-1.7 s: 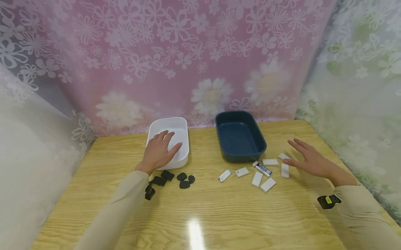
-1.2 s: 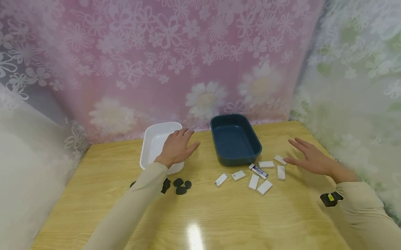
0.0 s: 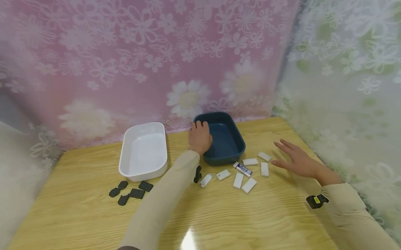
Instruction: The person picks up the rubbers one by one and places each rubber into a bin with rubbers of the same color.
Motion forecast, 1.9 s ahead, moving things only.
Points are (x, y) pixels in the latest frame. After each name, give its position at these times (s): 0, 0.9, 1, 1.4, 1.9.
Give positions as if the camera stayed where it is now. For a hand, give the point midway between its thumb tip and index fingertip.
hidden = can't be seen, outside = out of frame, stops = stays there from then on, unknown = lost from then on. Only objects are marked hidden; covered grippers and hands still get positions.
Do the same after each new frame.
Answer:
left hand: (212, 130) (200, 131) stops
right hand: (278, 152) (275, 157) (273, 158) (272, 159) (268, 154)

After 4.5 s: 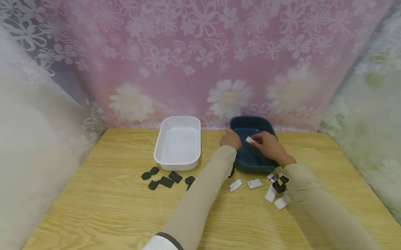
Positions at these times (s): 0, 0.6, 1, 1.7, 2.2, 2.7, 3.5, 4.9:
white rectangular eraser: (303, 187) (303, 187) (303, 187) (303, 187) (303, 187) (304, 185) (303, 170) (257, 135)
right hand: (255, 142) (253, 144) (253, 146) (263, 134) (295, 154) (307, 188) (308, 174) (262, 138)

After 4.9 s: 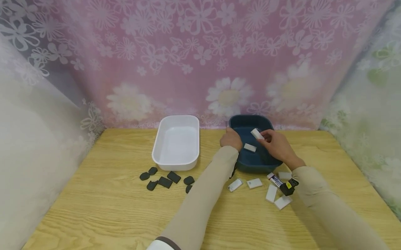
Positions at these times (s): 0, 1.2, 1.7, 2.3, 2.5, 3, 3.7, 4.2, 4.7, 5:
white rectangular eraser: (284, 175) (284, 175) (284, 175) (284, 175) (287, 175) (287, 176) (294, 151) (256, 145) (252, 149) (252, 149)
right hand: (263, 138) (261, 143) (271, 140) (295, 170) (292, 177) (292, 177) (297, 153) (262, 146) (259, 149) (259, 151)

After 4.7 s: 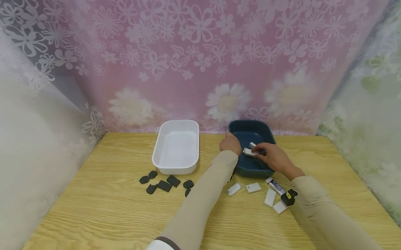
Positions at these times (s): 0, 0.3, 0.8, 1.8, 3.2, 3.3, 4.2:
eraser in a blue printed sleeve: (276, 186) (276, 186) (276, 186) (276, 186) (294, 171) (294, 165) (254, 143)
right hand: (257, 153) (257, 155) (256, 157) (290, 161) (299, 174) (300, 170) (261, 145)

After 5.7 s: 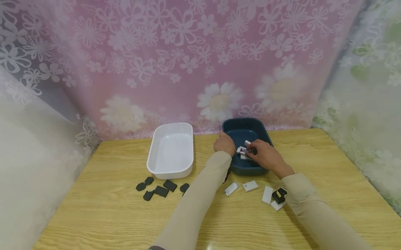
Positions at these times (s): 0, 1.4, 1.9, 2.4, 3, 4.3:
white rectangular eraser: (278, 205) (278, 205) (280, 204) (279, 202) (258, 156) (245, 155)
right hand: (251, 153) (280, 188) (280, 206) (281, 201) (263, 159) (251, 156)

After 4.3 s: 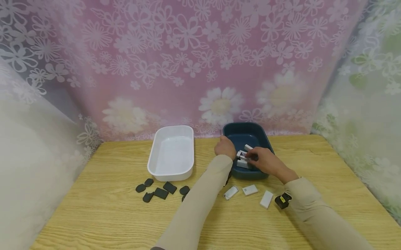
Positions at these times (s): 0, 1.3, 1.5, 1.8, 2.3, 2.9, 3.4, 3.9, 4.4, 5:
white rectangular eraser: (266, 199) (266, 199) (267, 202) (267, 202) (260, 173) (246, 145) (246, 147) stops
right hand: (251, 160) (268, 198) (269, 201) (268, 203) (265, 174) (250, 146) (251, 149) (252, 148) (266, 161) (254, 192)

